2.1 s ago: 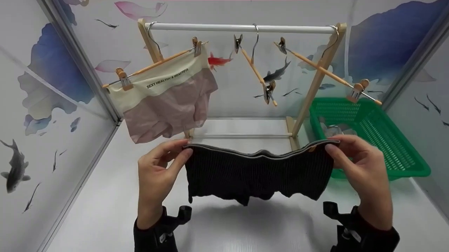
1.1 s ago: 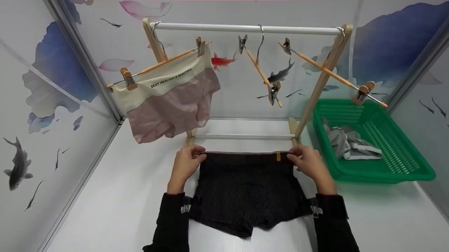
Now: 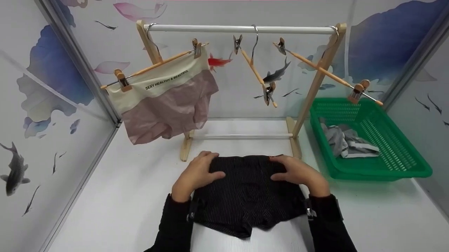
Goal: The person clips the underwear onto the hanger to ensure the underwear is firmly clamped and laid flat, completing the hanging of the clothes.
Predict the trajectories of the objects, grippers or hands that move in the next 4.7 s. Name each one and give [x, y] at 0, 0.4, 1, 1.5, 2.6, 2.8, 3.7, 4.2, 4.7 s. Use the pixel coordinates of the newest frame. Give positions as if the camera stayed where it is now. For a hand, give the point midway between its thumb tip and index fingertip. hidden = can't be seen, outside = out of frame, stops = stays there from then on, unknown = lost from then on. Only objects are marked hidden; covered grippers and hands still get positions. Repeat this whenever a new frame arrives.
black striped boxer shorts: [248, 193] [247, 192] [250, 185] [249, 184] [247, 183] [248, 185] [278, 206] stops
left hand: [225, 165] [230, 185] [231, 182] [231, 180] [230, 188] [235, 180] [291, 127] [316, 97] [321, 78]
right hand: [274, 167] [270, 177] [276, 175] [277, 176] [273, 186] [277, 180] [364, 107] [361, 97] [357, 94]

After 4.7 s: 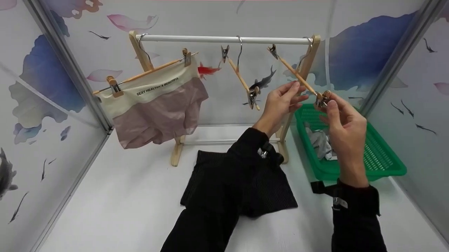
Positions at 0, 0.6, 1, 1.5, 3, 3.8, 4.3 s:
wooden clip hanger: [298, 77] [300, 77] [301, 75] [304, 88] [264, 128] [244, 139] [244, 143]
left hand: [301, 84] [308, 80] [310, 81] [311, 95] [231, 135] [196, 133] [203, 141]
right hand: [332, 98] [323, 102] [324, 105] [325, 121] [297, 139] [284, 137] [282, 138]

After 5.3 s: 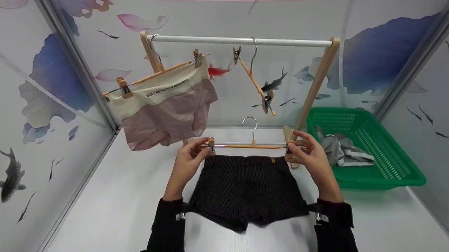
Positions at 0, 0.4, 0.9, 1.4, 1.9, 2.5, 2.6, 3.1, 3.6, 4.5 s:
wooden clip hanger: [253, 146] [249, 144] [249, 145] [246, 149] [246, 151] stops
left hand: [213, 145] [213, 143] [217, 148] [219, 152] [222, 156] [222, 157] [222, 157] [222, 156] [222, 159] [224, 155]
right hand: [294, 139] [291, 139] [289, 142] [283, 146] [281, 148] [280, 151] [281, 151] [282, 151] [276, 154] [274, 151]

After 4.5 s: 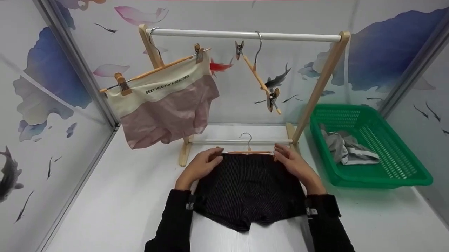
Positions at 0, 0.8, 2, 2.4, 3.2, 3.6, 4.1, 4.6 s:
black striped boxer shorts: [250, 189] [245, 190] [239, 191] [240, 191] [238, 191] [241, 191] stops
left hand: [226, 154] [215, 156] [215, 160] [215, 161] [215, 155] [217, 157] [218, 154] [222, 156]
right hand: [277, 149] [227, 149] [221, 152] [221, 153] [222, 150] [221, 152] [221, 146] [221, 143]

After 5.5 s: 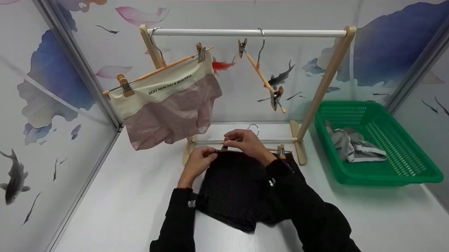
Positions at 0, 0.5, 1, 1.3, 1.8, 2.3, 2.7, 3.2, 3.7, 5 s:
black striped boxer shorts: [249, 188] [249, 189] [249, 188] [248, 189] [249, 189] [249, 189] [248, 189] [249, 190] [252, 191] [259, 189]
left hand: [221, 153] [223, 153] [222, 151] [222, 152] [221, 152] [219, 154] [219, 156] [219, 151] [257, 157] [281, 147]
right hand: [228, 141] [228, 143] [226, 144] [225, 145] [225, 143] [242, 133] [275, 140] [290, 150] [297, 151] [289, 157]

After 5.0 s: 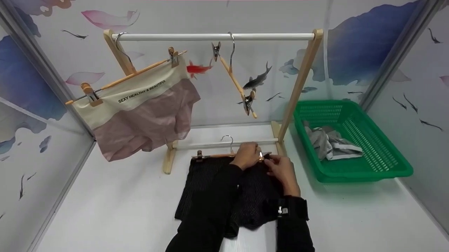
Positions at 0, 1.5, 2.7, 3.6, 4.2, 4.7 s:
left hand: [262, 148] [265, 151] [262, 137] [263, 142] stops
right hand: [270, 158] [269, 158] [269, 152] [273, 148] [274, 150] [279, 147]

